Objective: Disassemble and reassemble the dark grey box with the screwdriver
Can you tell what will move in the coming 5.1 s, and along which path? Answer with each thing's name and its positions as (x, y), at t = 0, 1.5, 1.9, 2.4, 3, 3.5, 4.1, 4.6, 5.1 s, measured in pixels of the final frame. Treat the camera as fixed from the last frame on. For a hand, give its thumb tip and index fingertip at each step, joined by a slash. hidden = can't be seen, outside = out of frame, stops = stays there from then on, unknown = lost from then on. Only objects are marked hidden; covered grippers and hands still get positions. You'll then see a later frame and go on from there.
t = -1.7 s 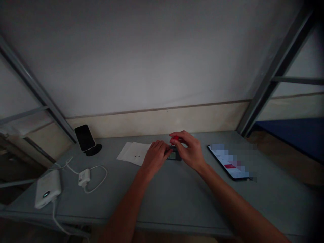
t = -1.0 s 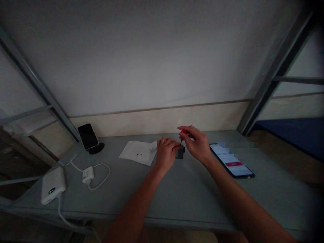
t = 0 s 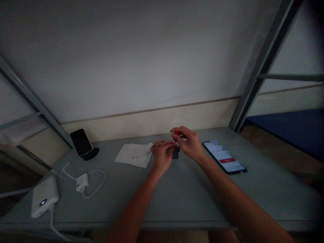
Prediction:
dark grey box: (171, 153) (171, 152) (171, 153) (170, 152) (171, 153) (171, 153) (170, 155) (174, 161) (172, 153)
red-handled screwdriver: (176, 138) (176, 138) (176, 139) (177, 137) (176, 137) (176, 137) (182, 136) stops
left hand: (173, 147)/(176, 146) (173, 148)/(176, 147) (173, 148)/(175, 146) (173, 148)/(176, 147) (173, 149)/(175, 147) (173, 149)/(176, 147) (169, 150)/(174, 145) (180, 165)/(180, 153) (174, 150)/(175, 149)
right hand: (174, 135)/(171, 132) (175, 134)/(171, 134) (175, 135)/(169, 134) (173, 136)/(172, 134) (172, 137)/(170, 133) (175, 135)/(171, 133) (184, 126)/(182, 128) stops

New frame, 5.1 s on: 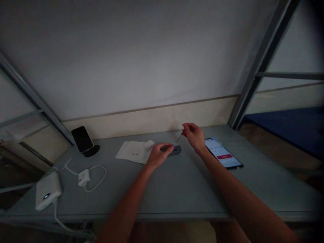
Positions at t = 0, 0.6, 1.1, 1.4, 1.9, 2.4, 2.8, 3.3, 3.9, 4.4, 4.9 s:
red-handled screwdriver: (183, 133) (179, 135) (179, 134) (179, 133) (168, 137) (168, 136) (168, 137) (167, 137) stops
small black screw: (137, 154) hidden hidden hidden (160, 142) (161, 142) (161, 142) (160, 142) (159, 142) (159, 142) hidden
left hand: (174, 147)/(174, 146) (151, 138)/(153, 136) (136, 155)/(137, 154) (137, 153)/(138, 155) (159, 142)/(162, 147) (160, 141)/(161, 146) (159, 141)/(161, 145) (159, 142)/(161, 146) (158, 141)/(161, 145) (157, 140)/(159, 147) (159, 141)/(161, 148)
right hand: (184, 124)/(183, 126) (182, 127)/(180, 128) (182, 126)/(180, 127) (182, 126)/(180, 126) (169, 134)/(167, 133) (171, 133)/(169, 131) (172, 132)/(169, 131) (169, 135)/(167, 133) (168, 138)/(165, 136) (167, 139)/(164, 137) (165, 142)/(161, 136)

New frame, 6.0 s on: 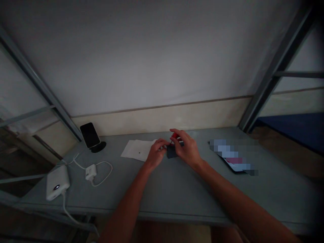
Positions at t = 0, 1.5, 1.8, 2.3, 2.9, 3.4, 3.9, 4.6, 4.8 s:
red-handled screwdriver: (174, 137) (171, 137) (172, 138) (180, 134) (186, 132) (186, 133) (186, 132) stops
small black screw: (139, 153) (139, 153) (139, 153) (139, 153) hidden hidden hidden hidden (163, 140)
left hand: (166, 150)/(172, 146) (172, 151)/(169, 147) (172, 151)/(169, 147) (161, 146)/(163, 140) (136, 154)/(140, 152) (139, 152)/(140, 153) (140, 142)/(141, 148) (150, 138)/(151, 142) (162, 139)/(163, 140)
right hand: (173, 138)/(170, 130) (171, 137)/(166, 131) (171, 137)/(167, 132) (183, 130)/(182, 124) (191, 126)/(190, 123) (190, 127)/(189, 123) (190, 126)/(189, 122) (189, 126)/(188, 122) (192, 124)/(190, 120)

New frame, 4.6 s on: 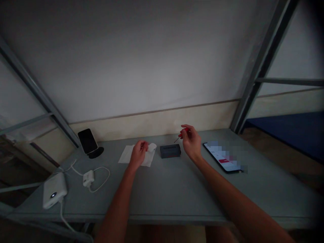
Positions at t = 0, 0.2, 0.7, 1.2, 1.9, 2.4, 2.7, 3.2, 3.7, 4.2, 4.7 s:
small black screw: hidden (159, 145) (177, 140) (175, 141) (174, 141) (170, 141) hidden hidden hidden hidden hidden
left hand: (147, 143)/(147, 147) (158, 144)/(159, 145) (173, 141)/(176, 141) (174, 143)/(175, 142) (175, 143)/(176, 143) (172, 142)/(173, 142) (173, 143)/(175, 144) (176, 147)/(180, 146) (177, 150)/(180, 145) stops
right hand: (183, 131)/(182, 127) (185, 129)/(184, 125) (185, 132)/(182, 129) (184, 133)/(182, 131) (184, 133)/(184, 133) (184, 130)/(186, 130) (178, 136)/(176, 133) (178, 137)/(173, 136) (179, 136)/(176, 135) (178, 136)/(177, 134) (177, 134)/(175, 132)

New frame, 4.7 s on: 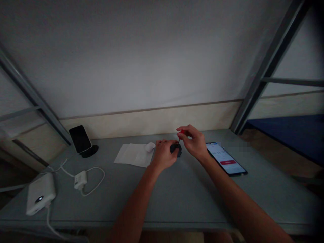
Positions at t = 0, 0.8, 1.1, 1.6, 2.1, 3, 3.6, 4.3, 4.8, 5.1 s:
dark grey box: (175, 150) (175, 150) (175, 150) (171, 150) (175, 154) (165, 146) (173, 150) (176, 152) (178, 152) (180, 152)
red-handled screwdriver: (181, 136) (181, 135) (180, 136) (186, 138) (184, 143) (188, 140) (188, 142) (186, 141) stops
left hand: (178, 149)/(180, 143) (178, 149)/(179, 144) (178, 149)/(180, 144) (171, 144)/(171, 146) (177, 163)/(180, 149) (166, 142)/(166, 137) (176, 152)/(180, 146) (180, 151)/(184, 147) stops
right hand: (179, 133)/(177, 130) (180, 132)/(176, 129) (180, 132)/(176, 129) (189, 129)/(188, 129) (185, 134)/(184, 135) (191, 134)/(189, 130) (192, 135)/(190, 131) (191, 135)/(188, 131) (185, 136)/(180, 132) (186, 136)/(183, 137)

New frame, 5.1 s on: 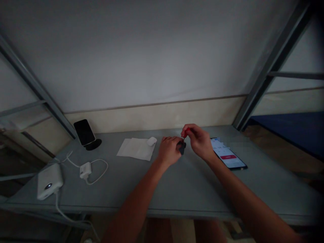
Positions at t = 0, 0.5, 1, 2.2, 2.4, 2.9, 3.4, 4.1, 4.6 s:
dark grey box: (180, 146) (181, 147) (180, 147) (181, 145) (181, 145) (180, 144) (182, 146) (179, 148) (172, 149)
red-handled screwdriver: (186, 134) (185, 134) (186, 133) (185, 132) (184, 134) (184, 133) (187, 131) (192, 131) (191, 132)
left hand: (180, 146)/(185, 143) (180, 146)/(183, 144) (180, 146)/(183, 144) (182, 146)/(183, 145) (182, 145)/(182, 144) (181, 145)/(183, 142) (181, 143)/(183, 144) (179, 145)/(182, 146) (142, 146)/(140, 148)
right hand: (187, 131)/(183, 132) (186, 132)/(181, 131) (187, 132)/(181, 129) (184, 134)/(180, 131) (185, 133)/(179, 131) (185, 133)/(181, 130) (189, 129)/(189, 125) (196, 125)/(197, 123) (195, 127)/(196, 124)

